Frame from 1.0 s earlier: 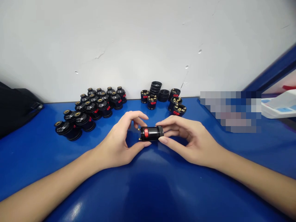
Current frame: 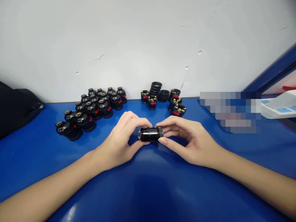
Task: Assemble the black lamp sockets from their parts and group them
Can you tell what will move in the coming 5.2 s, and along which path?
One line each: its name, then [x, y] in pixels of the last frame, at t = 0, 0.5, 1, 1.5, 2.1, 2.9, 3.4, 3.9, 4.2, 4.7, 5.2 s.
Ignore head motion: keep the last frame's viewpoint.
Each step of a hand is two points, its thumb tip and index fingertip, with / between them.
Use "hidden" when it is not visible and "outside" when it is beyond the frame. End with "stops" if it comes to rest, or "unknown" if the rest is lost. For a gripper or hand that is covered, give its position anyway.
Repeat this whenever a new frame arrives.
left hand: [149, 141]/[151, 127] [148, 133]/[148, 119] [153, 142]/[148, 117] [151, 143]/[148, 124] [149, 139]/[147, 120] [153, 148]/[150, 122] [149, 140]/[150, 120] [148, 134]/[151, 122] [150, 143]/[152, 124] [149, 140]/[149, 121] [151, 142]/[148, 120]

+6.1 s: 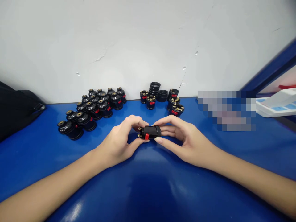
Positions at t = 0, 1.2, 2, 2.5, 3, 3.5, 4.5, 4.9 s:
black domed socket cap: [155, 86] [155, 86] [145, 99] [138, 129] [138, 131] [140, 133] [138, 132] [139, 130]
left hand: [145, 138]/[145, 127] [150, 87]/[153, 86] [144, 98]/[147, 102] [136, 133]/[140, 134] [145, 139]/[142, 121] [147, 135]/[151, 129] [142, 136]/[148, 125] [142, 133]/[145, 121]
right hand: [156, 139]/[155, 128] [155, 142]/[154, 134] [156, 141]/[154, 134] [155, 141]/[152, 131] [158, 136]/[150, 125] [160, 137]/[154, 133] [155, 142]/[154, 126] [156, 141]/[154, 126]

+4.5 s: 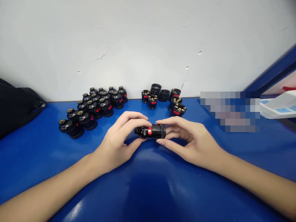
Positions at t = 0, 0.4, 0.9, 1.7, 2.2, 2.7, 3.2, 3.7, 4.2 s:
black lamp socket with red switch: [155, 131] [155, 131] [154, 132] [150, 135] [125, 113] [119, 111] [115, 108] stops
black domed socket cap: [141, 131] [141, 130] [141, 130] [141, 129] [123, 109] [115, 106] [113, 102] stops
left hand: [144, 136]/[151, 125] [144, 133]/[147, 121] [147, 136]/[149, 127] [147, 135]/[147, 126] [127, 115]/[124, 100] [123, 117]/[123, 102] [135, 129]/[137, 111] [139, 134]/[137, 117] [140, 134]/[138, 116]
right hand: [157, 142]/[156, 126] [158, 141]/[156, 125] [159, 142]/[157, 127] [157, 145]/[150, 131] [158, 144]/[150, 132] [158, 145]/[151, 134] [158, 146]/[150, 134] [164, 135]/[154, 124] [154, 114]/[151, 95]

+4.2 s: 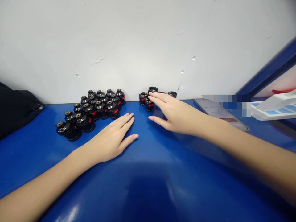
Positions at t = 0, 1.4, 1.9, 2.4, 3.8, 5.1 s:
black lamp socket with red switch: [149, 104] [144, 125] [144, 125] [144, 129] [147, 134] [148, 135]
black threaded socket ring: hidden hidden [157, 122] [156, 124] [157, 135] [158, 136]
left hand: [138, 137]/[135, 119] [137, 137]/[139, 122] [137, 138]/[139, 123] [137, 139]/[141, 126] [150, 138]/[149, 134] [148, 137]/[148, 129]

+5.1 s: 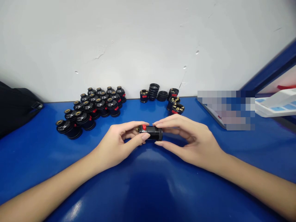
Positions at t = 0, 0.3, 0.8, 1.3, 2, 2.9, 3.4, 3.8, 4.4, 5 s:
left hand: [150, 135]/[150, 127] [149, 141]/[152, 125] [147, 140]/[149, 128] [148, 144]/[158, 125] [144, 138]/[148, 124] [151, 145]/[151, 121] [146, 140]/[149, 124] [145, 134]/[147, 118] [151, 142]/[150, 120] [149, 142]/[151, 124]
right hand: [159, 143]/[156, 129] [159, 139]/[157, 125] [157, 143]/[156, 126] [159, 136]/[159, 125] [158, 137]/[158, 129] [156, 140]/[156, 131] stops

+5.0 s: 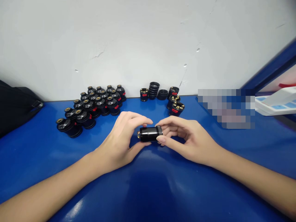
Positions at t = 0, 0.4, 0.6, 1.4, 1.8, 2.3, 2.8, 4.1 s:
left hand: [149, 140]/[151, 122] [146, 136]/[148, 118] [146, 140]/[150, 121] [147, 140]/[150, 121] [148, 134]/[147, 116] [147, 140]/[148, 119] [146, 133]/[151, 119] [150, 143]/[147, 115]

